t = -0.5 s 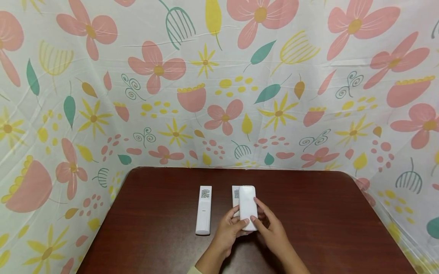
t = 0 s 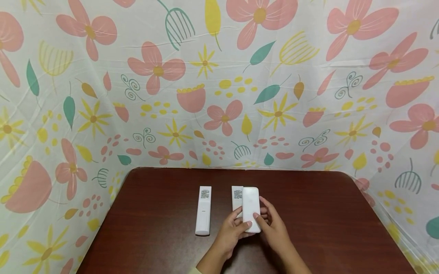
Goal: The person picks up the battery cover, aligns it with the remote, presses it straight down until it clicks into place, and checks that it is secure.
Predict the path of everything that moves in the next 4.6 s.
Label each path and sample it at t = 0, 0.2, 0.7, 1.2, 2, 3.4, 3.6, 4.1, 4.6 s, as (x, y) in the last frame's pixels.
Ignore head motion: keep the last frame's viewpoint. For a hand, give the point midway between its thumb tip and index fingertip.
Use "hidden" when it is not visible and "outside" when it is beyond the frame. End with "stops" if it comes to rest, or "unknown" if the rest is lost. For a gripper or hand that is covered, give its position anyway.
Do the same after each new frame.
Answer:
white remote with rounded corners: (252, 209) (253, 209) (255, 208) (263, 207) (269, 207) (274, 209) stops
left hand: (256, 214) (257, 215) (256, 214) (260, 218) (268, 226) (277, 233) stops
right hand: (263, 205) (264, 205) (268, 204) (275, 204) (281, 204) (285, 205) stops

